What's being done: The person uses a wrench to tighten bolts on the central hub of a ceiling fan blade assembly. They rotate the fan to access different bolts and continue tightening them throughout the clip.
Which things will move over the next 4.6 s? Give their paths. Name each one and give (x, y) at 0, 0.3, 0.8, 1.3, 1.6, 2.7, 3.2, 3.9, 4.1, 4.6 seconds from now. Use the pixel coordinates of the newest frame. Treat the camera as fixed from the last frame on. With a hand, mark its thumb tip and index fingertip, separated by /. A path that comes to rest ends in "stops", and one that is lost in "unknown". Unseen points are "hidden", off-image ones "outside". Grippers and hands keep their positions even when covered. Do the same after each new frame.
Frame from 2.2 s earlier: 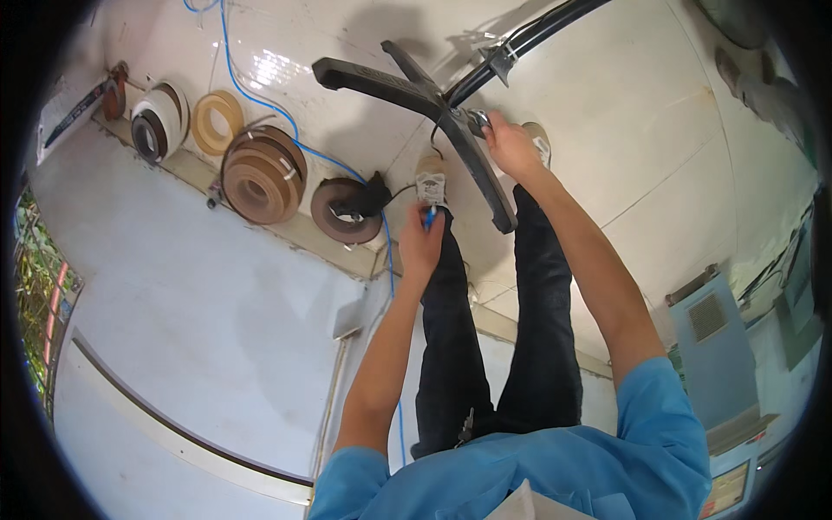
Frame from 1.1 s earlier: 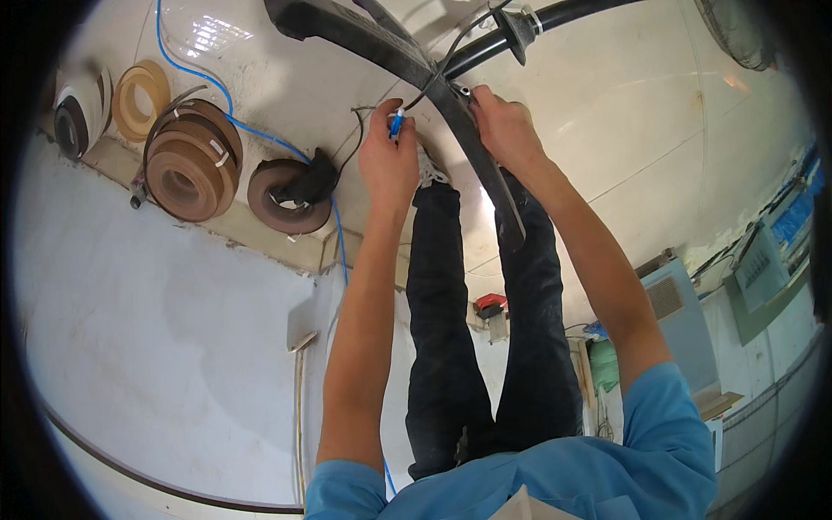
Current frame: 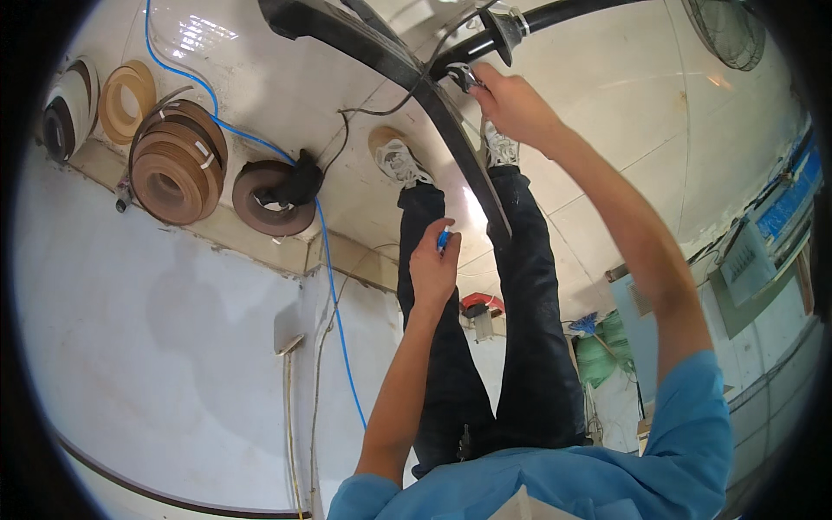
silver adjustable wrench: (471, 82) (457, 97) (455, 96) (455, 99) (451, 95) (455, 92) (454, 97) (467, 93) (482, 97) (452, 95)
blue and white pen: (443, 240) (455, 242) (465, 319) (475, 317) (473, 317) (472, 311) stops
left hand: (456, 236)/(449, 223) (476, 233)/(461, 208) (475, 309)/(465, 298) (479, 311)/(475, 301) stops
right hand: (471, 86)/(475, 78) (464, 109)/(465, 100) (458, 110)/(462, 99) (460, 120)/(459, 99) (456, 114)/(455, 97) (456, 105)/(460, 91) (455, 107)/(458, 93) (446, 81)/(456, 81) (450, 81)/(465, 85) (454, 108)/(461, 100)

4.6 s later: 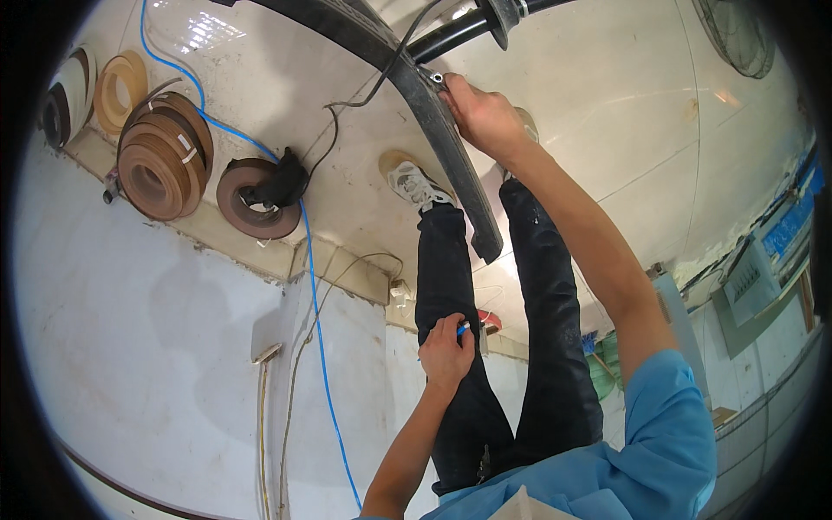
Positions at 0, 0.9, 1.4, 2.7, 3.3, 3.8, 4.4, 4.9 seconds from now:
silver adjustable wrench: (442, 84) (451, 84) (440, 84) (439, 86) (439, 63) (442, 89) (438, 79) (443, 79)
right hand: (444, 99)/(452, 91) (447, 90)/(459, 80) (441, 99)/(446, 86) (439, 95)/(444, 83) (438, 62)/(450, 56) (445, 101)/(448, 85) (446, 92)/(453, 84) (448, 91)/(458, 82)

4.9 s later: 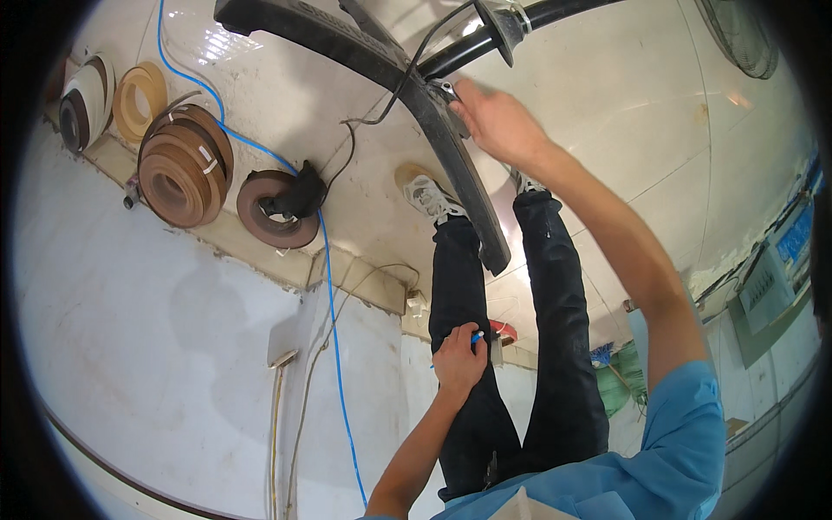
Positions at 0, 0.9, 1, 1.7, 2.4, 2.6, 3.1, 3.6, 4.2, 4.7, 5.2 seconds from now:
silver adjustable wrench: (452, 96) (443, 98) (441, 97) (452, 103) (447, 100) (439, 89) (454, 101) (442, 93) (501, 125) (450, 85) (445, 99)
right hand: (457, 108)/(467, 98) (457, 115)/(455, 101) (455, 112)/(453, 99) (452, 116)/(461, 108) (456, 118)/(459, 104) (449, 102)/(453, 89) (455, 112)/(466, 107) stops

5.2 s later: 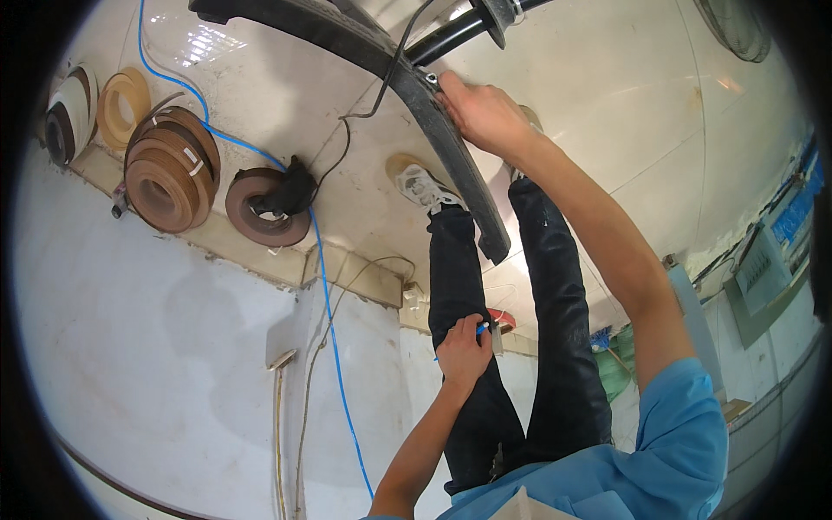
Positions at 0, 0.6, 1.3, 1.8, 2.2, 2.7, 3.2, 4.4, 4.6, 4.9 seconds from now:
silver adjustable wrench: (435, 84) (484, 90) (437, 85) (438, 86) (434, 82) (466, 123) (490, 125) (424, 65) (414, 61) (406, 57)
blue and white pen: (480, 330) (474, 328) (478, 329) (475, 326) (480, 327) (480, 326) (470, 329) (432, 198) (431, 194) (429, 191)
left hand: (484, 330)/(479, 319) (479, 327)/(474, 317) (481, 330)/(477, 319) (481, 327)/(475, 317) (484, 327)/(478, 317) (485, 325)/(479, 315) (475, 327)/(470, 318) (470, 196)/(449, 160) (468, 192)/(450, 154) (467, 191)/(451, 153)
right hand: (441, 100)/(453, 92) (444, 76)/(448, 75) (446, 102)/(457, 95) (442, 94)/(452, 94) (439, 86)/(447, 88) (427, 80)/(438, 90) (471, 99)/(462, 98) (431, 74)/(414, 58) (424, 68)/(404, 52) (421, 64)/(400, 45)

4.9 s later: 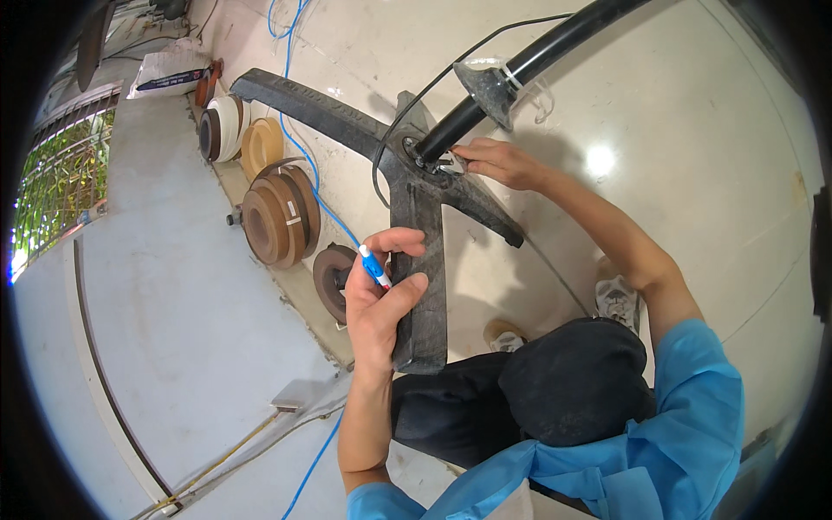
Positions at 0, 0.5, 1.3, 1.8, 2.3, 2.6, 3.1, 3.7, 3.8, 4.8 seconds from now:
silver adjustable wrench: (458, 161) (472, 179) (465, 162) (459, 165) (458, 184) (477, 170) (498, 188) (494, 189) (495, 188) (493, 182)
right hand: (472, 169)/(454, 149) (476, 189)/(478, 195) (469, 162)/(450, 147) (469, 165)/(453, 149) (478, 199)/(466, 173) (479, 179)/(480, 168) (482, 176)/(481, 189) (472, 173)/(478, 191) stops

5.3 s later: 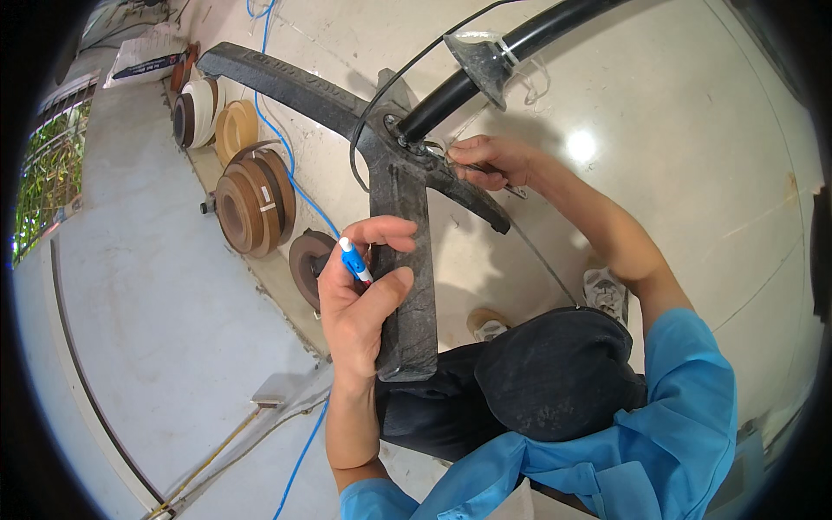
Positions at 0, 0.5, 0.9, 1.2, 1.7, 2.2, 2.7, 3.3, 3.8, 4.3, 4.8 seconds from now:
silver adjustable wrench: (476, 166) (476, 198) (479, 177) (478, 175) (472, 165) (479, 203) (482, 175) (479, 161) (475, 169) (488, 184) (479, 168)
right hand: (450, 151)/(463, 171) (463, 162)/(459, 198) (454, 153)/(467, 186) (455, 153)/(467, 184) (454, 150)/(467, 176) (461, 168)/(461, 196) (458, 156)/(472, 186) (456, 149)/(479, 173) (450, 155)/(472, 181) (468, 163)/(477, 191) (453, 151)/(462, 179)

